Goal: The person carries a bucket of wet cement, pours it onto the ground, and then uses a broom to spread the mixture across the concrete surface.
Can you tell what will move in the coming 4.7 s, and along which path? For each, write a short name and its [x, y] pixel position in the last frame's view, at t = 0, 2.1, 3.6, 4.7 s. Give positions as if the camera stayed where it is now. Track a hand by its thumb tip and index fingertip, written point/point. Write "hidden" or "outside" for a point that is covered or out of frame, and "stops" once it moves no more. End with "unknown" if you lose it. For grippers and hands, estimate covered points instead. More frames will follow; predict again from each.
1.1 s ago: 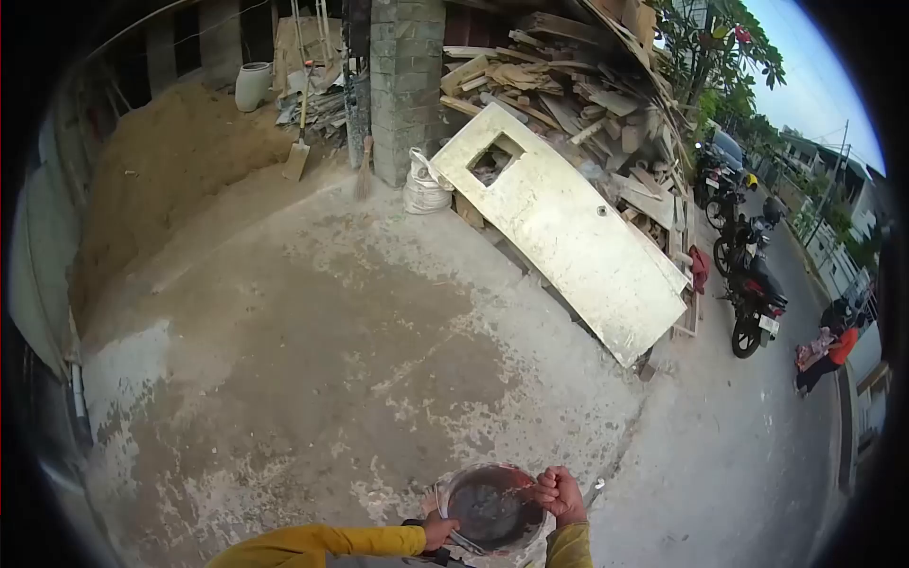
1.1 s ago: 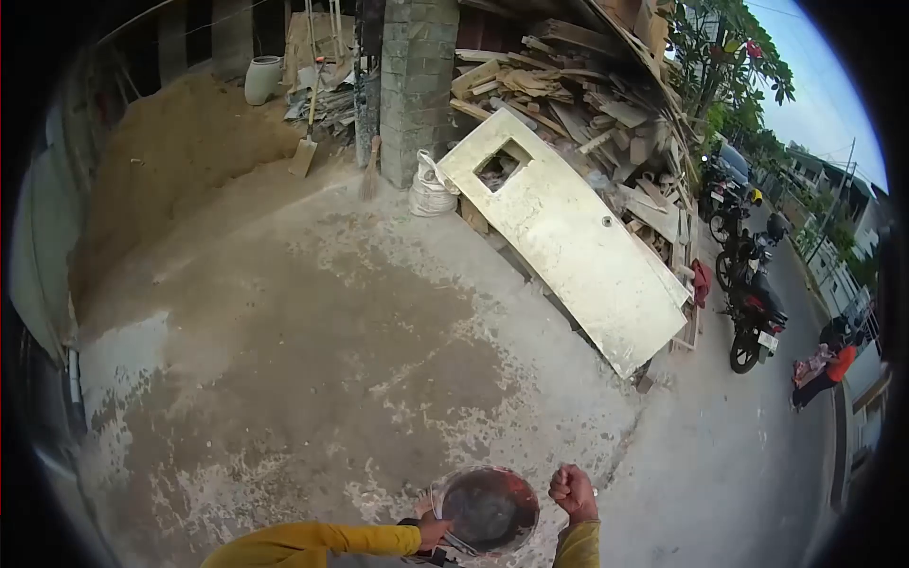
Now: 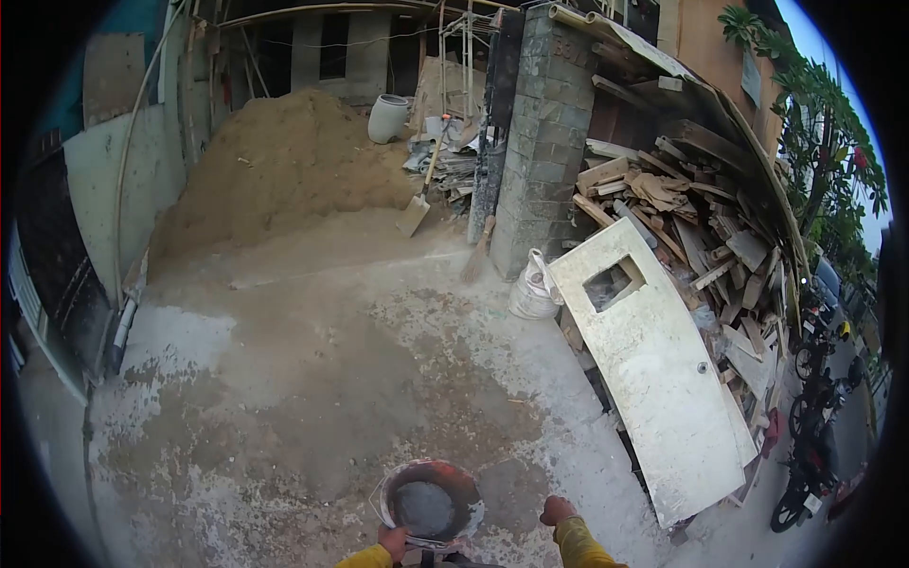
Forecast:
cement-stained orange bucket: [430, 503] [299, 281] [377, 173] [386, 137]
left hand: [409, 536]/[407, 526] [289, 293]/[291, 293] [344, 163]/[342, 175] [335, 180]/[335, 187]
right hand: [539, 516]/[546, 517] [419, 276]/[421, 287] [382, 171]/[384, 179] [386, 136]/[385, 142]

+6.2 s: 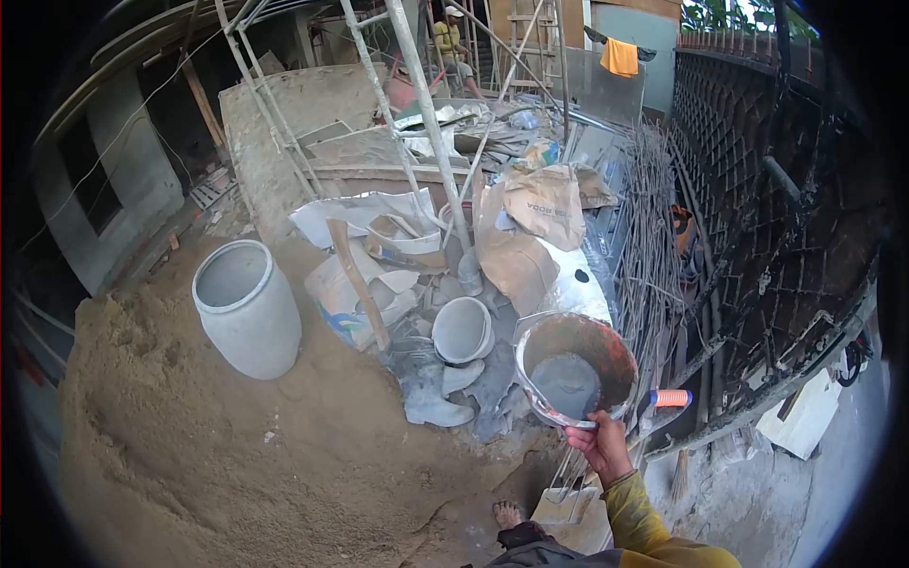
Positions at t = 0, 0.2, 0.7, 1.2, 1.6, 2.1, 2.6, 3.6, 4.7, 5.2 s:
cement-stained orange bucket: [574, 371] [583, 354] [624, 299] [642, 259] [627, 266] [624, 268] [621, 273] [621, 273] hidden hidden
left hand: outside/[424, 567] [417, 551]/[414, 544] outside outside outside outside outside outside/[597, 554] [685, 450]/[687, 439] [680, 436]/[685, 434]
right hand: [594, 412]/[585, 416] [601, 390]/[593, 394] [625, 330]/[617, 330] [634, 274]/[631, 273] [620, 282]/[620, 285] [623, 275]/[615, 288] [502, 484]/[507, 468] outside outside outside

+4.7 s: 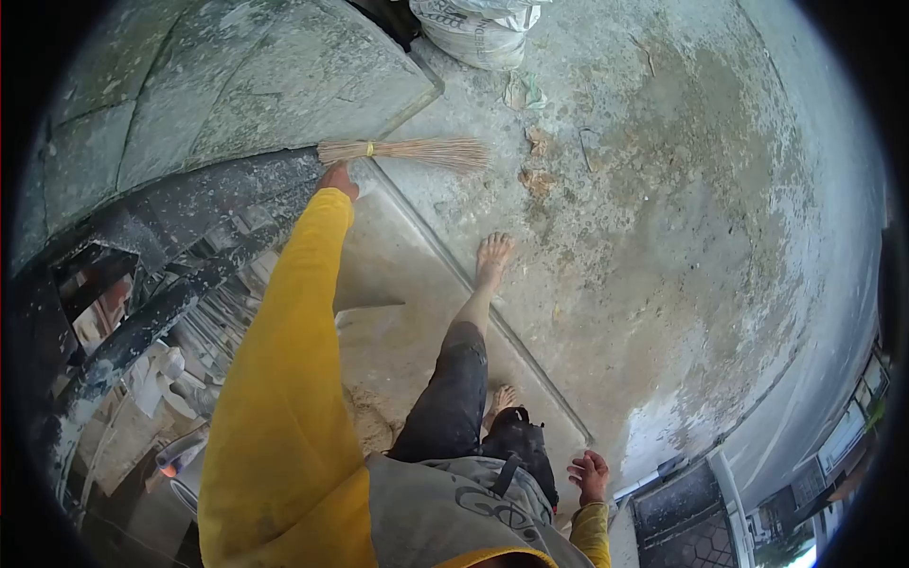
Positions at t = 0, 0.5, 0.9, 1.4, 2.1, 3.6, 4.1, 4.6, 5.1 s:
short stick broom: [403, 151] [415, 158] [419, 174] [672, 440] hidden [667, 478] [683, 450] [683, 457] [685, 448]
left hand: [350, 185]/[343, 163] [343, 156]/[352, 139] [373, 234]/[363, 215] [650, 491]/[661, 474] [704, 418]/[702, 405] [709, 464]/[710, 455] [695, 468]/[702, 455] stops
right hand: [584, 457]/[582, 454] [570, 433]/[567, 431] [560, 432]/[566, 429] [672, 471]/[658, 456] [543, 490]/[530, 486] [672, 487]/[669, 485] [690, 458]/[684, 458] [689, 460]/[687, 462] [690, 453]/[688, 454]

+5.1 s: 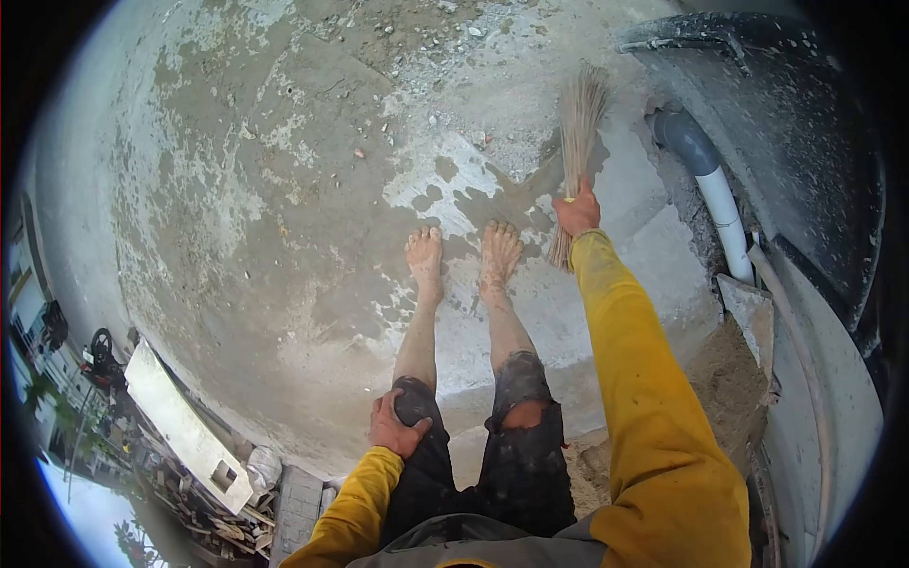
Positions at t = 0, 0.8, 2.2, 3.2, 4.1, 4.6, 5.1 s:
short stick broom: [575, 168] [505, 198] [417, 179] outside [490, 8] [455, 74] [378, 113]
left hand: [429, 425]/[401, 393] [433, 422]/[405, 390] [399, 373]/[377, 339] [472, 319]/[433, 302] [417, 283]/[388, 267] [397, 282]/[375, 270] [400, 299]/[379, 282]
right hand: [558, 205]/[583, 175] [502, 254]/[515, 201] [416, 236]/[432, 192] [523, 23]/[536, 6] [476, 32]/[499, 21] [453, 94]/[477, 68] [385, 136]/[397, 117]

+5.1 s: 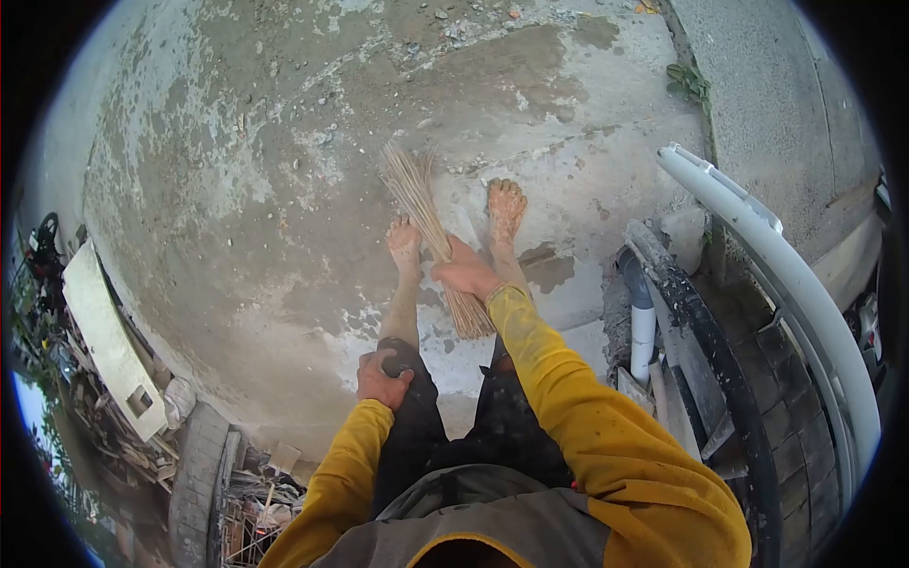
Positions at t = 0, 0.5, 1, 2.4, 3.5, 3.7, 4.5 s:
short stick broom: [435, 239] [398, 240] [369, 227] [433, 257] [377, 203] [431, 196] [500, 76]
left hand: [408, 378]/[393, 357] [411, 371]/[395, 351] [417, 374]/[401, 354] [412, 390]/[399, 369] [408, 383]/[396, 364] [412, 381]/[399, 361] [472, 288]/[463, 253]
right hand: [437, 274]/[445, 241] [415, 283]/[419, 238] [405, 243]/[391, 202] [432, 288]/[442, 254] [364, 235]/[386, 206] [406, 222]/[442, 200] [505, 132]/[521, 88]

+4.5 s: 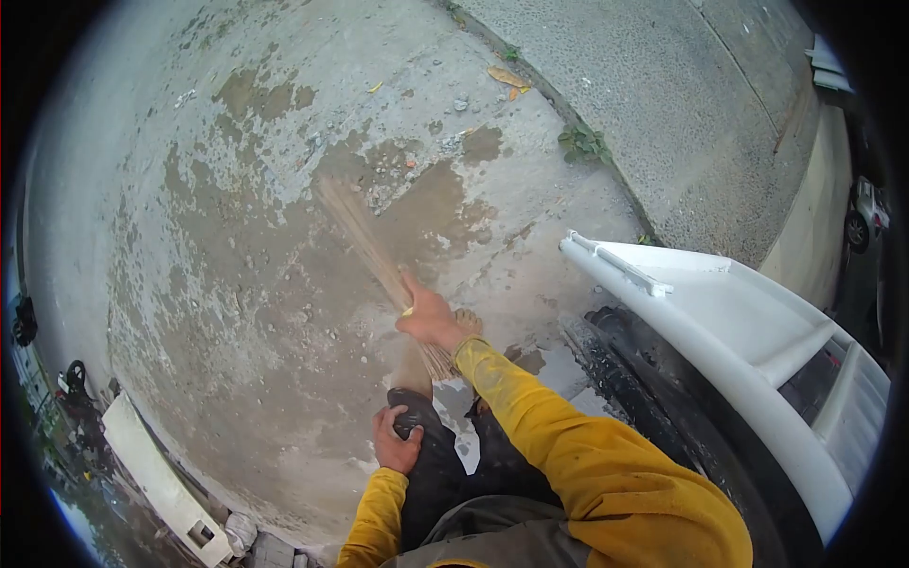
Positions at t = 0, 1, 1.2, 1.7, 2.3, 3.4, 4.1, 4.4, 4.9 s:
short stick broom: [388, 277] [367, 216] [442, 104] [388, 140] [462, 151] [341, 274] [342, 282] [310, 310] [308, 312]
left hand: [418, 429]/[405, 409] [388, 317]/[377, 301] [396, 309]/[386, 295] [403, 306]/[392, 292] [405, 313]/[394, 298] [396, 357]/[381, 333] [335, 408]/[326, 392] [322, 413]/[314, 398] [319, 408]/[311, 395]
right hand: [402, 322]/[408, 275] [400, 237]/[388, 211] [441, 133]/[455, 106] [401, 175]/[410, 145] [450, 174]/[477, 164] [349, 299]/[357, 272] [348, 324]/[358, 283] [314, 348]/[328, 316] [289, 341]/[312, 318]

